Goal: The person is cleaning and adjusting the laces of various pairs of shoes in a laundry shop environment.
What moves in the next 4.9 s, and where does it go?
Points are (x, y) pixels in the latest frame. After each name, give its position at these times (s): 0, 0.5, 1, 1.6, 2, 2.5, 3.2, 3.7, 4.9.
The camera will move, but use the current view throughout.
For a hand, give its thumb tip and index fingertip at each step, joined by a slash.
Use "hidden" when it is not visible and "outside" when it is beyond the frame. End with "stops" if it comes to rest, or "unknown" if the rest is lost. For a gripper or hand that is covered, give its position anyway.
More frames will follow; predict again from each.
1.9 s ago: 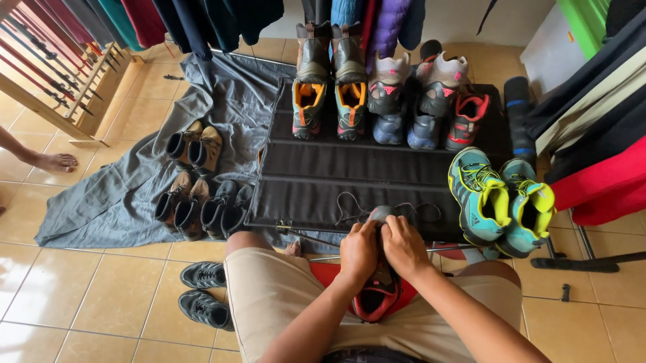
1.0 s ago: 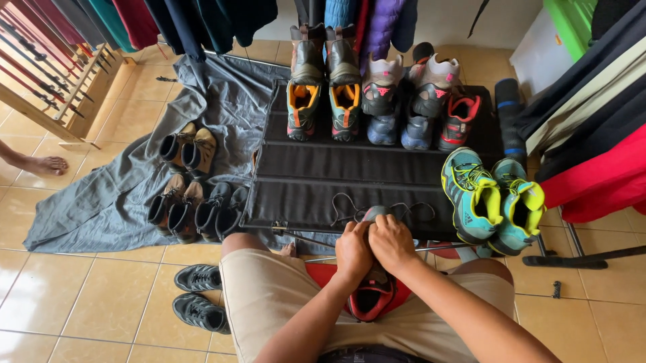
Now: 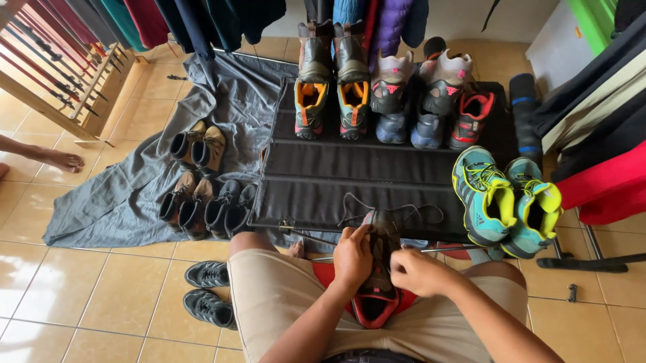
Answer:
dark shoelace: (392, 220) (400, 244) (391, 252) (413, 258) (406, 254) (411, 266) (392, 303) (372, 248) (366, 264)
left hand: (366, 238)/(369, 227) (396, 276)/(397, 287) (383, 278)/(399, 280) (405, 266)/(412, 273) (414, 267)/(398, 295) (401, 282)/(399, 255) (386, 266)/(388, 263) (348, 242)/(368, 240) (392, 202)/(387, 202)
right hand: (392, 274)/(402, 277) (423, 269)/(423, 276) (396, 251)/(400, 257) (442, 268)/(430, 254) (419, 261)/(406, 229) (444, 279)/(443, 280) outside (382, 262)/(375, 256) (371, 287)/(364, 291)

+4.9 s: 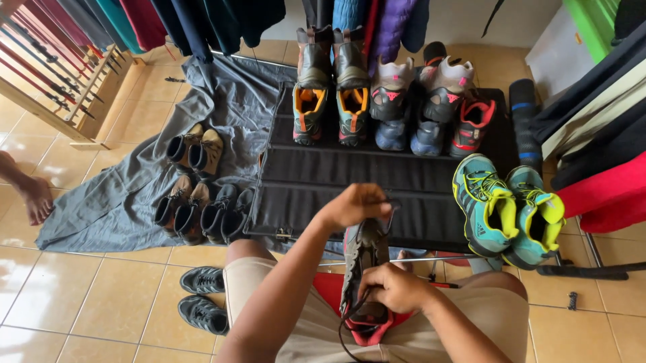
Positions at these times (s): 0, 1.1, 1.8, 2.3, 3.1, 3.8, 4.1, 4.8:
dark shoelace: (363, 272) (380, 303) (365, 260) (358, 242) (369, 287) (397, 304) (408, 294) (405, 255)
left hand: (390, 209)/(385, 209) (375, 293)/(376, 288) (361, 231)/(355, 204) (368, 195)/(371, 220) (368, 230)/(378, 215) (396, 290)/(403, 282) (411, 270)/(416, 258) (328, 223)/(325, 222)
right hand: (368, 296)/(361, 300) (402, 351)/(372, 326) (360, 274)/(359, 270) (366, 277)/(361, 278) (353, 358)/(373, 355) (413, 311)/(401, 309) (434, 275)/(419, 265) (530, 249)/(533, 236)

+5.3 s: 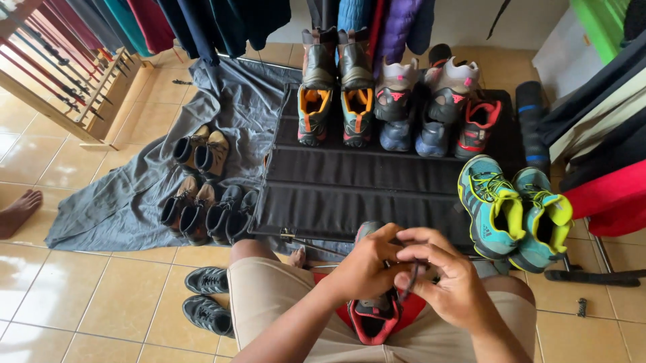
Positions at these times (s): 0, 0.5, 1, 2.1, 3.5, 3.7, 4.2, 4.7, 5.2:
dark shoelace: (410, 276) (389, 254) (378, 248) (378, 238) (369, 228) (370, 230) (366, 216) (374, 234) (375, 236)
left hand: (410, 267)/(415, 272) (372, 262)/(376, 250) (198, 239)/(199, 233) (341, 221)/(341, 209) (386, 261)/(386, 250) (386, 262)/(384, 252) (374, 251)/(369, 248) (332, 237)/(341, 240) (319, 238)/(326, 247)
right hand: (397, 278)/(397, 260) (415, 262)/(415, 263) (594, 255)/(581, 247) (415, 253)/(413, 248) (388, 248)/(392, 250) (388, 250)/(391, 251) (376, 232)/(374, 229) (415, 225)/(410, 209) (423, 220)/(422, 200)

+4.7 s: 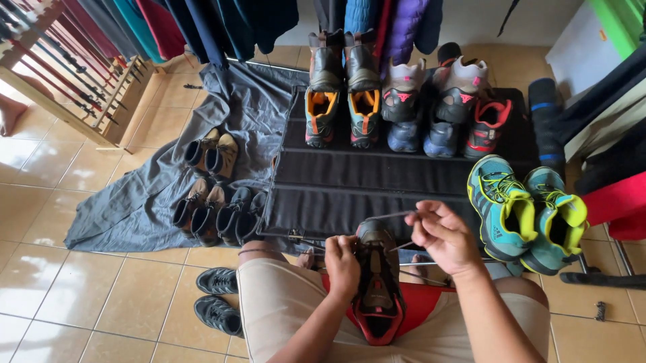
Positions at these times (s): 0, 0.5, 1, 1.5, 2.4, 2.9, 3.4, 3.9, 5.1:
dark shoelace: (384, 234) (384, 236) (360, 257) (367, 247) (384, 266) (389, 286) (385, 250) (385, 254) (376, 253)
left hand: (342, 238)/(350, 240) (329, 239)/(335, 247) (339, 260)/(343, 268) (351, 275)/(355, 278) (355, 229)/(351, 216) (369, 267)/(391, 260) (379, 271)/(383, 267) (383, 290)/(385, 296) (368, 264)/(359, 263)
right hand: (425, 225)/(420, 209) (433, 220)/(432, 200) (392, 231)/(382, 219) (421, 259)/(406, 256) (377, 270)/(376, 282) (410, 334)/(402, 345) (397, 247)/(396, 246) (410, 243)/(403, 236) (436, 303)/(415, 289)

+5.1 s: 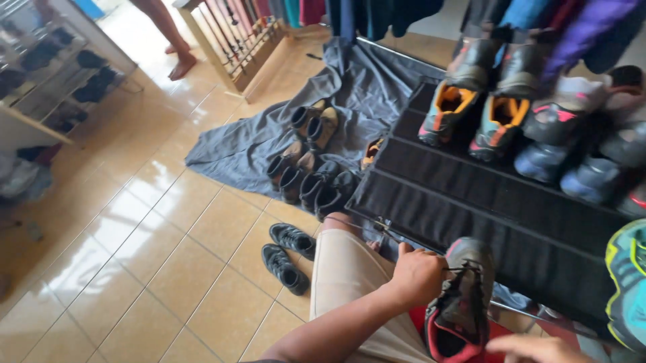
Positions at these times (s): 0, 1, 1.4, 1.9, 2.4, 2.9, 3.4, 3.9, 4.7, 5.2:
dark shoelace: (464, 272) (479, 251) (458, 267) (458, 276) (458, 274) (458, 274) (462, 273) (480, 297) (472, 285) (475, 273)
left hand: (452, 279)/(442, 274) (429, 249)/(423, 254) (453, 229)/(461, 235) (460, 262)/(460, 224) (451, 262)/(445, 261) (451, 266)/(447, 264) (458, 274)/(453, 266) (456, 284)/(456, 261) (448, 244)/(441, 223) (449, 251)/(445, 223)
right hand: (517, 351)/(494, 326) (559, 256)/(554, 246) (463, 274)/(454, 267) (457, 267)/(456, 263) (469, 275)/(468, 261) (462, 272)/(466, 246) (463, 272)/(468, 260) (542, 313)/(543, 309) (494, 274)/(489, 296) (499, 262)/(508, 255)

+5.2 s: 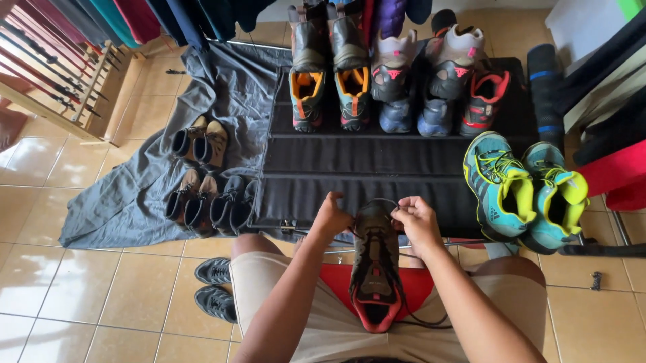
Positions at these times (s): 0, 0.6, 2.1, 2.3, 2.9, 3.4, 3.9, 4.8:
dark shoelace: (382, 232) (380, 238) (391, 258) (397, 256) (402, 253) (397, 252) (378, 242) (378, 234)
left hand: (354, 223)/(344, 198) (344, 237)/(356, 227) (376, 249)/(379, 223) (375, 249)/(379, 223) (379, 261)/(387, 255) (365, 251)/(363, 250) (277, 198)/(271, 192) (379, 238)/(380, 211)
right hand: (396, 214)/(400, 205) (399, 251)/(392, 231) (394, 251)/(397, 250) (425, 256)/(424, 251) (415, 250)/(412, 239) (420, 252)/(422, 258) (453, 243)/(448, 238) (389, 239)/(383, 229)

